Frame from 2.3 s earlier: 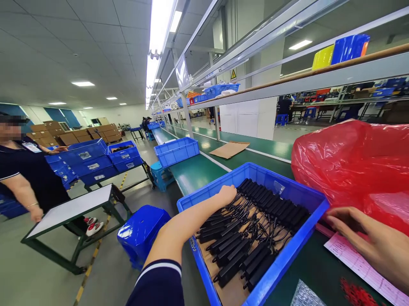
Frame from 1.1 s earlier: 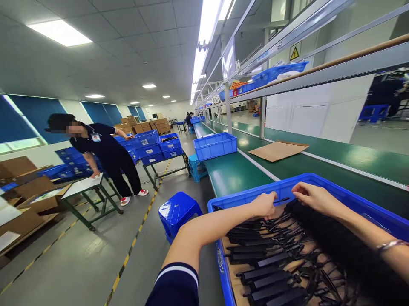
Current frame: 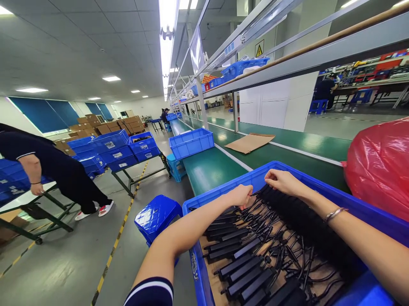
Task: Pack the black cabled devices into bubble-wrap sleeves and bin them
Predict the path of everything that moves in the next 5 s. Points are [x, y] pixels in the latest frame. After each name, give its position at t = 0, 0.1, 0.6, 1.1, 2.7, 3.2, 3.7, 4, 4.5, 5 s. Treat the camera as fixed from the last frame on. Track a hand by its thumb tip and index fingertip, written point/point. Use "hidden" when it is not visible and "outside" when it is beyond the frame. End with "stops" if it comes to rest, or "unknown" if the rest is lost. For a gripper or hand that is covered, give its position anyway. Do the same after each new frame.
black cabled device: [235, 207] [236, 206] [232, 206] [231, 206] [233, 208] [231, 208] [229, 211] [230, 209] [220, 209] [217, 210]
left hand: [247, 196]/[254, 196] [247, 194]/[256, 191] [256, 190]/[256, 194] [259, 187]/[258, 189] [261, 192]/[255, 192] [252, 194]/[253, 191] [233, 212]/[232, 207] [236, 207]/[236, 201] [218, 213]/[219, 207] [211, 215]/[209, 209]

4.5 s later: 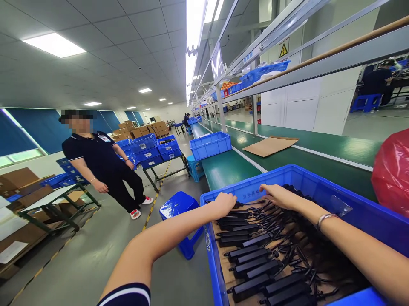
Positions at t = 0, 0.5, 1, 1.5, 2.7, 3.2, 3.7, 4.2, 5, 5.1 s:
black cabled device: hidden hidden hidden hidden [233, 210] [251, 206] [251, 207] [246, 206] stops
left hand: [231, 208]/[232, 203] [224, 209]/[223, 204] [234, 207]/[232, 203] [234, 209]/[234, 205] [234, 207]/[231, 204] [265, 205]/[262, 201] [266, 205]/[263, 204] [264, 199]/[265, 198] [260, 196]/[259, 195] [258, 197]/[259, 195]
right hand: [258, 197]/[259, 194] [265, 191]/[268, 191] [266, 191]/[270, 192] [246, 216]/[247, 217] [242, 214]/[243, 210] [263, 188]/[265, 187] [262, 192]/[264, 192] [259, 189]/[262, 190] [255, 194]/[258, 195] [256, 194]/[258, 194]

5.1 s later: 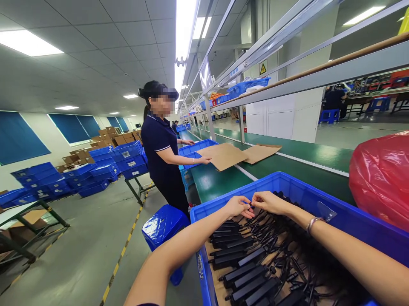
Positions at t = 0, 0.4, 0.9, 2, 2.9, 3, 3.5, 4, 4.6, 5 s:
left hand: [251, 206]/[251, 205] [253, 209]/[250, 206] [251, 213]/[248, 211] [249, 227]/[247, 220] [257, 225]/[254, 220] [257, 222]/[255, 219] [260, 210]/[256, 212] [259, 210]/[258, 211] [254, 208]/[256, 208] [252, 210]/[253, 210]

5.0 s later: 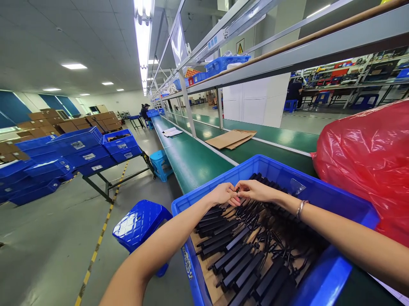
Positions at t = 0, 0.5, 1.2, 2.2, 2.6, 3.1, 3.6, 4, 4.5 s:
blue plastic bin of black cabled devices: [262, 234] [262, 234] [262, 234] [262, 234] [258, 248] [205, 180] [183, 152] stops
black cabled device: [216, 210] [204, 206] hidden hidden hidden hidden hidden hidden hidden
left hand: [235, 195]/[236, 194] [239, 212]/[238, 208] [240, 201]/[237, 201] [235, 199]/[236, 197] outside/[316, 278] unknown
right hand: [234, 194]/[235, 192] [237, 192]/[239, 191] [235, 194]/[237, 194] [233, 199]/[235, 197] [345, 221]/[334, 215] outside outside outside/[360, 296] [354, 292]/[364, 299]

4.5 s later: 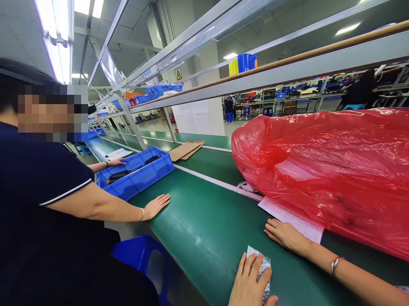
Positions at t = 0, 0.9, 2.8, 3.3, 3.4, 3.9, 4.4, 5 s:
left hand: [276, 300]/[272, 271] [186, 215]/[187, 211] [204, 217]/[216, 232] unknown
right hand: [265, 231]/[269, 232] [232, 203]/[240, 204] [186, 181]/[186, 177] [266, 222]/[265, 219] [271, 230]/[266, 222] [270, 232]/[265, 224] [275, 237]/[274, 238] [278, 239]/[281, 242]

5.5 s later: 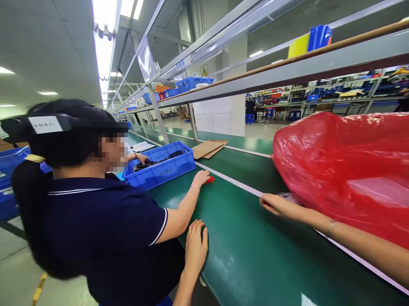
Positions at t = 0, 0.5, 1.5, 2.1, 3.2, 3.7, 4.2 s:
left hand: [204, 231]/[206, 227] [203, 177]/[203, 181] [209, 227]/[204, 218] [206, 232]/[207, 224] unknown
right hand: [258, 208]/[261, 207] [208, 180]/[209, 177] [387, 299]/[376, 300] [254, 214]/[257, 213] outside outside outside

